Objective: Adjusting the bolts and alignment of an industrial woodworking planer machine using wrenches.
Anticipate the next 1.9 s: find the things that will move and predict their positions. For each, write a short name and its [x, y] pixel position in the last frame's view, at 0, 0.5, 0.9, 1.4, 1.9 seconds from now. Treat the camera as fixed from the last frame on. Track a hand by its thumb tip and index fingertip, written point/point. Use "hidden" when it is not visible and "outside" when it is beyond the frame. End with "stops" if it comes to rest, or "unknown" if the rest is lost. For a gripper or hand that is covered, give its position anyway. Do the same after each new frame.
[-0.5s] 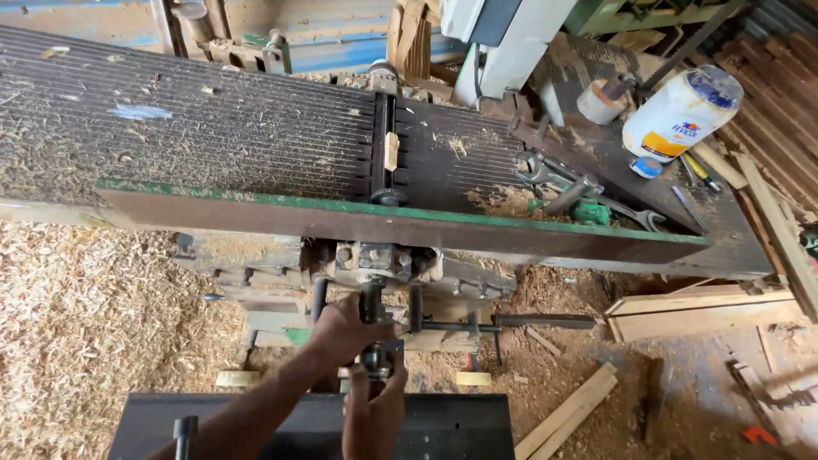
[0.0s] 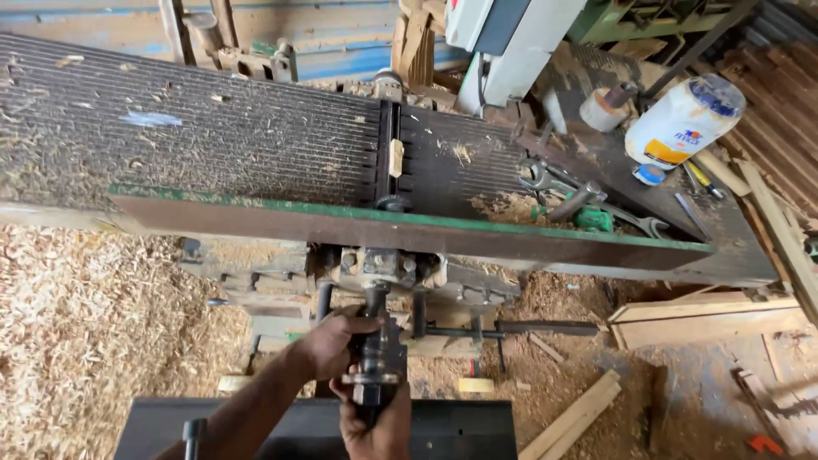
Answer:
left hand: [387, 312]/[389, 322] [393, 326]/[376, 323] [391, 334]/[369, 331] [383, 327]/[381, 329] [385, 336]/[370, 336]
right hand: [406, 367]/[364, 367] [382, 363]/[393, 355] [380, 368]/[378, 364] [400, 375]/[374, 372] [372, 365]/[373, 361]

